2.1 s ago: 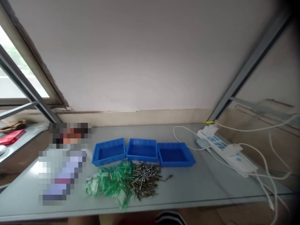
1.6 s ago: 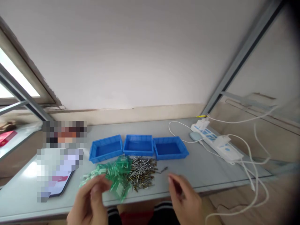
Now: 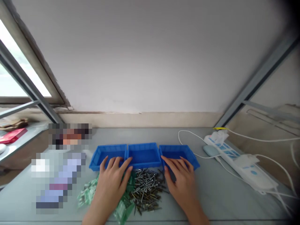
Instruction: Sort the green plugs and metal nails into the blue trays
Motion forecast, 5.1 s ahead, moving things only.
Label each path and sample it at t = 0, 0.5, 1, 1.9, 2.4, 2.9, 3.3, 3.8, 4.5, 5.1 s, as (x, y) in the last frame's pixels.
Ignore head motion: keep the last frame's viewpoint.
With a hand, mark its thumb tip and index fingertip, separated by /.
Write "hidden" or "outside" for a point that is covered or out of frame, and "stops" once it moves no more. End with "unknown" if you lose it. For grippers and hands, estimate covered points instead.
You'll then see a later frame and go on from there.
green bag of plugs: hidden hidden hidden hidden hidden (130, 185) (134, 196) (125, 189) (146, 187) (149, 191)
left hand: (129, 166)/(133, 157) (128, 167)/(133, 160) (125, 167)/(131, 156) (89, 200)/(99, 182) (88, 192)/(95, 184) (118, 175)/(117, 174) (129, 188)/(128, 191) (117, 184)/(117, 185) (138, 189)/(142, 191) (126, 190)/(131, 176)
right hand: (168, 166)/(161, 157) (166, 166)/(160, 157) (162, 168)/(159, 159) (165, 168)/(164, 160) (167, 167)/(166, 160) (159, 187)/(156, 176) (142, 189)/(140, 197) (176, 175)/(173, 160) (155, 190)/(152, 181) (159, 191)/(155, 187)

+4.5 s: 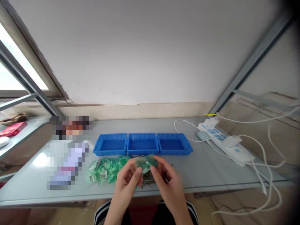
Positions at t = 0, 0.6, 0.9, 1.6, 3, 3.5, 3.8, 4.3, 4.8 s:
green bag of plugs: (146, 164) (148, 165) (142, 144) stops
left hand: (139, 166)/(142, 168) (129, 167)/(132, 156) (109, 171)/(116, 169) (138, 197)/(146, 224) (122, 164)/(132, 159) (140, 163)/(139, 179) (139, 163)/(139, 177) (137, 162)/(137, 175) (137, 163)/(136, 171)
right hand: (153, 166)/(151, 160) (157, 166)/(153, 163) (156, 156)/(153, 149) (141, 174)/(138, 191) (143, 163)/(142, 169) (148, 163)/(145, 167) (150, 161)/(146, 169) (152, 161)/(150, 171) (151, 162)/(151, 174)

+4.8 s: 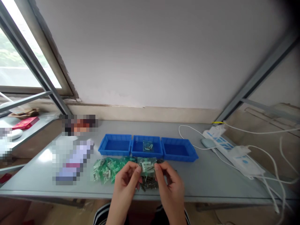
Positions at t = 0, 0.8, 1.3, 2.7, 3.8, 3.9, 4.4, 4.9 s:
green bag of plugs: (148, 166) (147, 167) (145, 166) (146, 168) (148, 145) stops
left hand: (142, 164)/(141, 172) (139, 163)/(139, 173) (139, 163)/(139, 167) (140, 166)/(139, 176) (114, 160)/(121, 167) (112, 161)/(118, 167) (98, 165)/(98, 163) (126, 169)/(133, 164)
right hand: (156, 165)/(155, 177) (153, 164)/(155, 178) (152, 165)/(149, 166) (151, 164)/(152, 174) (155, 158)/(150, 161) (154, 158)/(149, 160) (168, 157)/(164, 158) (172, 157)/(166, 160)

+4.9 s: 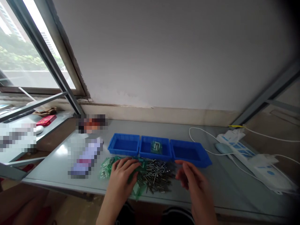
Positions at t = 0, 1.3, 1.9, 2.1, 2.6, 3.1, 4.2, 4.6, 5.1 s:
green bag of plugs: hidden (154, 172) (156, 171) (169, 157) (158, 149) stops
green bag of plugs: hidden hidden hidden hidden (135, 188) (135, 188) (125, 178) (151, 179) (155, 169)
left hand: (134, 170)/(141, 165) (151, 169)/(143, 183) (147, 173)/(154, 165) (136, 167)/(141, 156) (113, 162)/(118, 161) (128, 178)/(130, 172) (124, 174)/(121, 183) (143, 169)/(142, 176) (139, 164)/(142, 169)
right hand: (183, 161)/(176, 164) (160, 168)/(162, 181) (168, 170)/(162, 170) (173, 163)/(170, 157) (170, 162)/(166, 163) (175, 162)/(170, 164) (170, 164)/(164, 165) (157, 172)/(157, 181) (164, 168)/(164, 174)

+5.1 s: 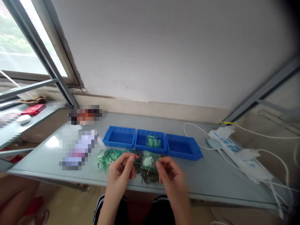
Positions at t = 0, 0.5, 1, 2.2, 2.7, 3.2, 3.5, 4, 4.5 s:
green bag of plugs: (150, 161) (153, 141) (153, 141) hidden hidden hidden hidden hidden hidden
green bag of plugs: hidden hidden hidden hidden hidden (119, 163) (120, 162) (166, 142) (153, 141)
left hand: (135, 156)/(137, 161) (115, 152)/(116, 154) (126, 164)/(130, 155) (119, 151)/(120, 149) (118, 170)/(119, 160) (121, 165)/(126, 162) (119, 155)/(119, 155) (119, 152)/(121, 151) (119, 166)/(120, 159)
right hand: (159, 160)/(158, 166) (161, 151)/(159, 157) (173, 155)/(169, 162) (155, 144)/(152, 149) (160, 157)/(155, 159) (164, 156)/(158, 158) (160, 159)/(155, 159) (166, 146)/(160, 158) (163, 157)/(157, 166)

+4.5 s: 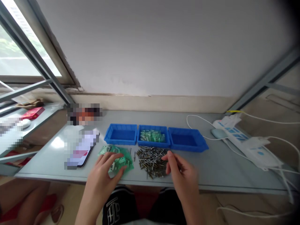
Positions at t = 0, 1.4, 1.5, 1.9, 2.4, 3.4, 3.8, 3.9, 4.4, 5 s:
green bag of plugs: (122, 164) (153, 144) (154, 147) (153, 151) (187, 134) (155, 135) hidden hidden hidden hidden
green bag of plugs: hidden hidden hidden hidden hidden (119, 152) (143, 160) (149, 152) (152, 150) (155, 135)
right hand: (167, 151)/(162, 161) (158, 141)/(156, 148) (159, 143)/(158, 151) (160, 150)/(162, 165) (187, 139)/(182, 146) (176, 144)/(170, 145) (152, 154)/(151, 162) (157, 150)/(155, 159) (166, 147)/(158, 146) (169, 143)/(164, 140)

